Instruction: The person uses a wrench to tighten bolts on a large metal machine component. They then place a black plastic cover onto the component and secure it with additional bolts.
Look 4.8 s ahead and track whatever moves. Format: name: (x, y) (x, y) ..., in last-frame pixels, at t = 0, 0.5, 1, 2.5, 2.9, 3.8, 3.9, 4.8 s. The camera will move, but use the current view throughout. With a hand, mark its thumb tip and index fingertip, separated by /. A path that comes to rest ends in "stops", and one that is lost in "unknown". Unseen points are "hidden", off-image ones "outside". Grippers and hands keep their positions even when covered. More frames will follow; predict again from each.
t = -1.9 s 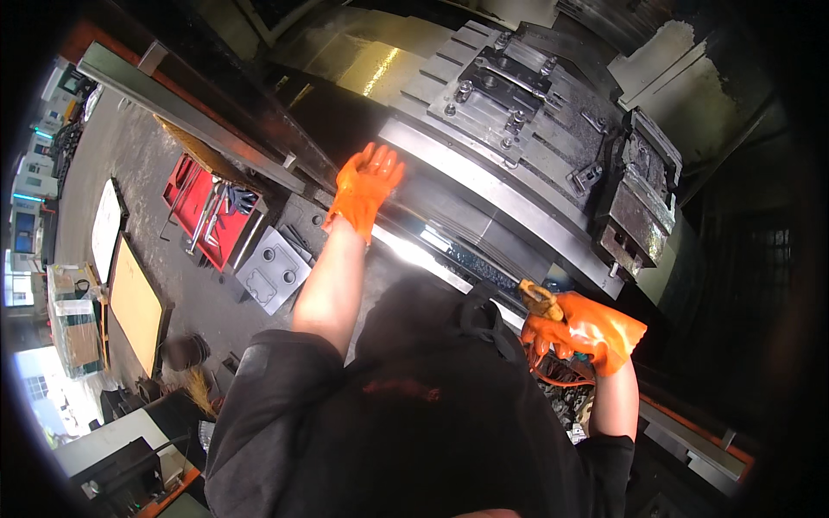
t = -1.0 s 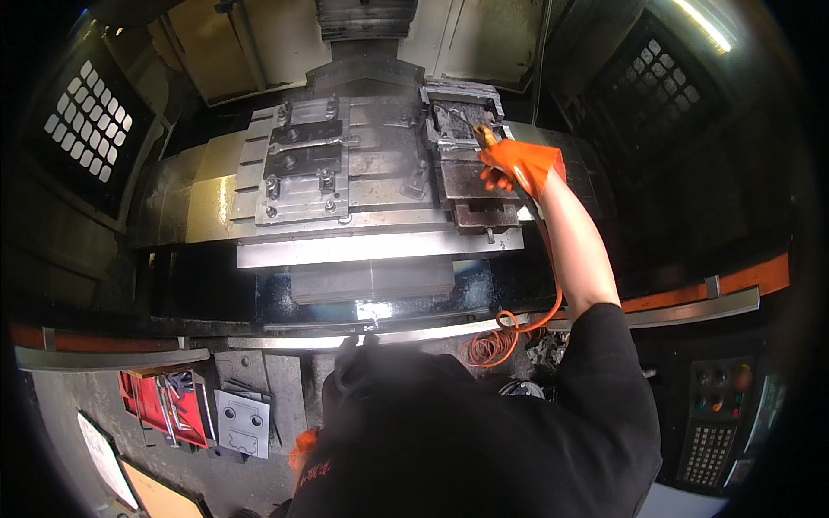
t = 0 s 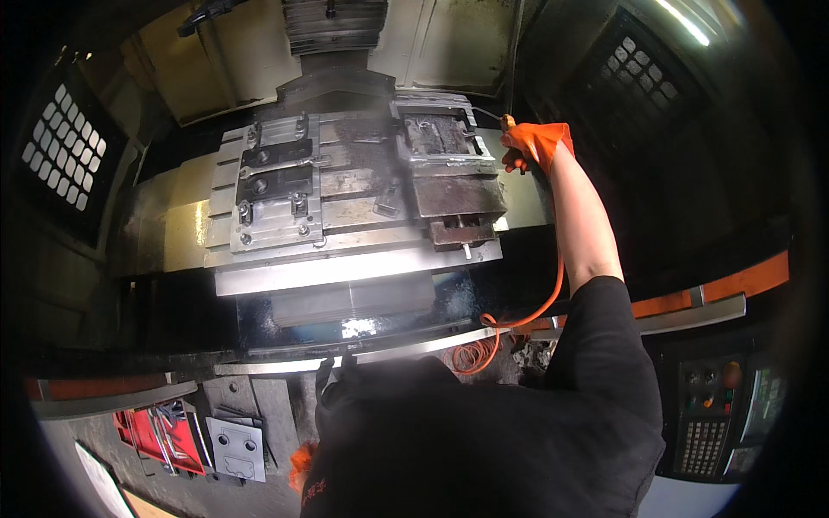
brass air blow gun with orange hose: (509, 124) (536, 157) (538, 163) (521, 134) (438, 320) (273, 435) (256, 432) (299, 424)
dark ribbed cover plate with two holes: (236, 449) (236, 449) (236, 449) (236, 449) (236, 449) (256, 435) (258, 436) (248, 443)
left hand: (298, 429)/(303, 428) (287, 415)/(296, 415) (293, 420)/(301, 422) (307, 429)/(315, 430) (245, 421)/(252, 404) (275, 463)/(267, 464) (273, 460)/(268, 459) (247, 465)/(264, 459)
right hand: (502, 140)/(504, 151) (535, 175)/(543, 194) (537, 185)/(542, 203) (513, 148)/(518, 158) (445, 337)/(454, 339) (286, 445)/(300, 439) (268, 441)/(280, 436) (309, 437)/(323, 432)

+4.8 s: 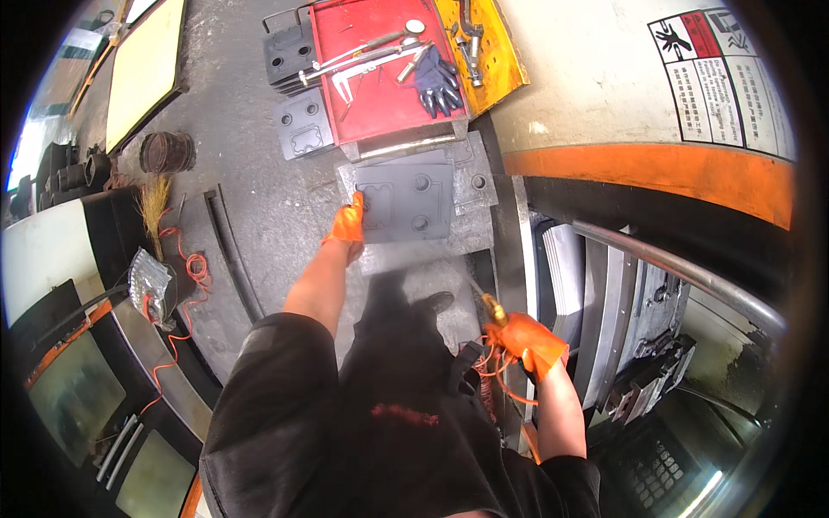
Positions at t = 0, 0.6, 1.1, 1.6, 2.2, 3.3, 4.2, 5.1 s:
brass air blow gun with orange hose: (495, 311) (442, 275) (500, 300) (471, 320) (477, 322) (554, 426) (571, 472) (571, 472)
dark ribbed cover plate with two holes: (404, 202) (405, 202) (404, 202) (402, 201) (401, 200) (395, 183) (510, 262) (643, 413)
left hand: (357, 192)/(370, 212) (345, 191)/(361, 203) (371, 208)/(370, 215) (369, 199)/(363, 204) (370, 209)/(361, 208) (377, 189)/(371, 176) (519, 259)/(513, 250) (666, 371)/(663, 355)
right hand: (488, 328)/(495, 341) (449, 293)/(455, 302) (493, 316)/(498, 332) (468, 326)/(471, 337) (473, 338)/(484, 345) (546, 402)/(539, 393) (582, 436)/(561, 435) (640, 439)/(642, 417)

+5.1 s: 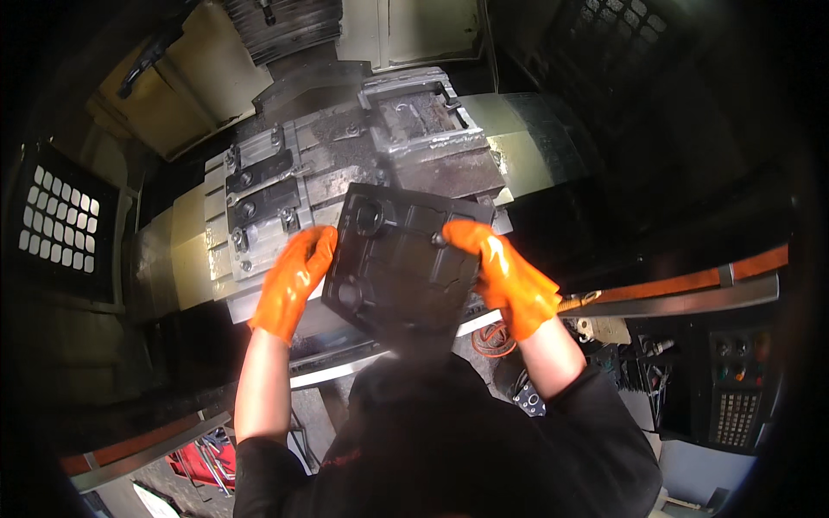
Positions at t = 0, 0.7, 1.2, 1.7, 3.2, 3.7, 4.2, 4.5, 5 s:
dark ribbed cover plate with two holes: (404, 265) (437, 117) (433, 125) (432, 123) (419, 122) stops
left hand: (329, 240)/(324, 234) (387, 111)/(377, 131) (398, 114)/(376, 131) (394, 120)/(389, 126) (376, 116)/(385, 126) (378, 126)/(376, 127) (442, 194)/(441, 186) stops
right hand: (476, 234)/(442, 227) (469, 75)/(484, 91) (456, 84)/(471, 100) (476, 113)/(477, 126) (460, 107)/(463, 120) (467, 91)/(473, 98) (439, 74)/(434, 73) (439, 73)/(429, 71) (457, 92)/(449, 87)

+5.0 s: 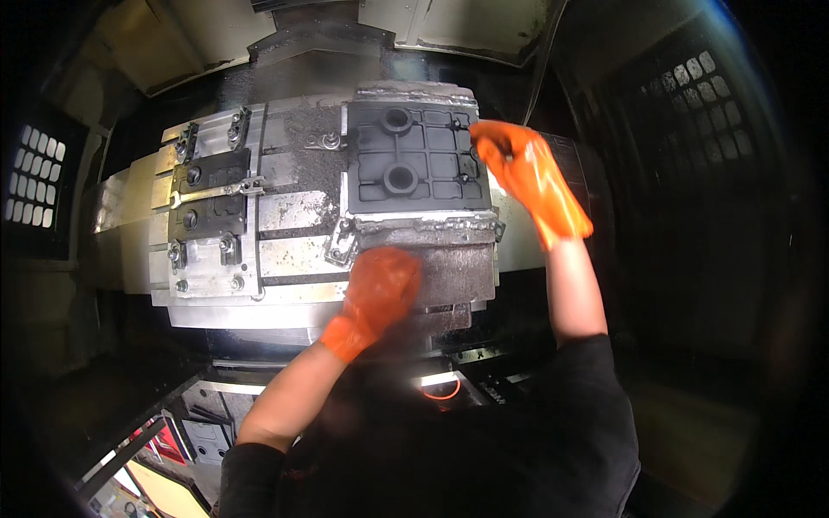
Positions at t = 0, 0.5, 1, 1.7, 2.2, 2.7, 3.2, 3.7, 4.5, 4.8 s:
left hand: (415, 271)/(413, 266) (416, 267)/(415, 263) (420, 268)/(416, 263) (425, 274)/(426, 263) (427, 278)/(429, 262) (414, 265)/(419, 249) (426, 277)/(438, 253) (433, 286)/(445, 261) (433, 275)/(447, 253) (436, 286)/(445, 274)
right hand: (485, 147)/(477, 132) (494, 205)/(481, 188) (441, 199)/(431, 182) (369, 132)/(358, 120) (366, 92)/(357, 83) (476, 117)/(476, 111) (480, 127)/(479, 120) (365, 97)/(357, 89) (358, 213)/(351, 200) (376, 214)/(368, 195)

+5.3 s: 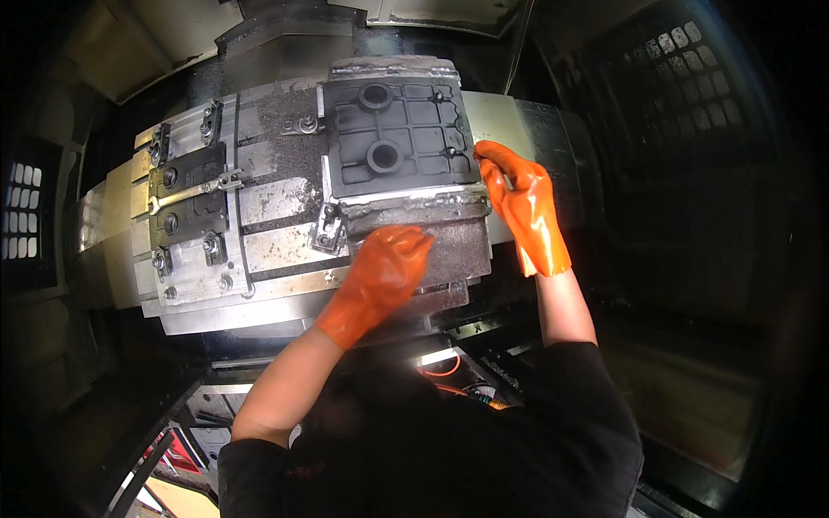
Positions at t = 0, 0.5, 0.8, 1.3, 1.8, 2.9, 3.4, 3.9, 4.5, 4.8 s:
steel wrench with socket end: (194, 192) (194, 192) (194, 192) (194, 192) (195, 189) (442, 382) (519, 389) (483, 375) (496, 401) (448, 388)
left hand: (422, 264)/(429, 242) (419, 261)/(431, 241) (417, 266)/(429, 247) (419, 261)/(430, 242) (217, 190)/(217, 170) (463, 341)/(478, 326) (497, 255)/(472, 228) (435, 131)/(433, 88) (447, 124)/(439, 84) (450, 125)/(443, 87)
right hand: (486, 175)/(474, 159) (459, 78)/(451, 69) (459, 81)/(449, 71) (469, 73)/(469, 63) (483, 257)/(488, 241) (406, 448)/(435, 427) (526, 392)/(509, 383) (495, 361)/(470, 372) (527, 394)/(497, 397) (467, 379)/(450, 377)

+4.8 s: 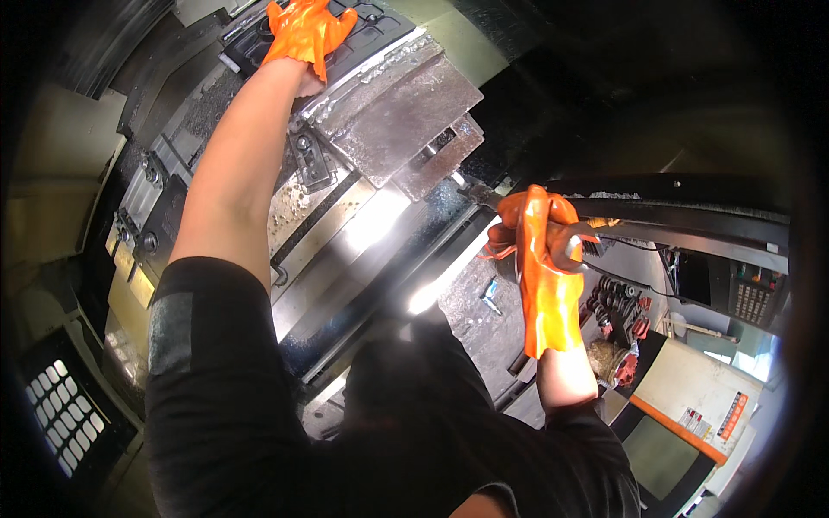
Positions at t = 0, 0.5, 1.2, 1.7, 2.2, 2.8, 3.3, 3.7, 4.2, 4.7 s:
steel wrench with socket end: (521, 218) (508, 165) (483, 161) (476, 163) (425, 234) (541, 198) (482, 190) (421, 226) (430, 246) (492, 224)
steel vise screw: (457, 179) (462, 180) (446, 209) (439, 205) (455, 196) (470, 192) (462, 209) (464, 200) (468, 187) (463, 183)
left hand: (360, 13)/outside (357, 17)/outside (351, 20)/outside (343, 23)/outside (356, 19)/outside (368, 19)/outside (357, 22)/outside (348, 27)/outside (366, 18)/outside (366, 18)/outside
right hand: (532, 194)/(515, 209) (513, 132)/(502, 153) (488, 131)/(487, 131) (481, 156)/(480, 138) (393, 256)/(390, 258) (546, 199)/(541, 206) (470, 164)/(463, 168) (392, 235)/(385, 232) (411, 257)/(390, 258) (499, 266)/(507, 272)

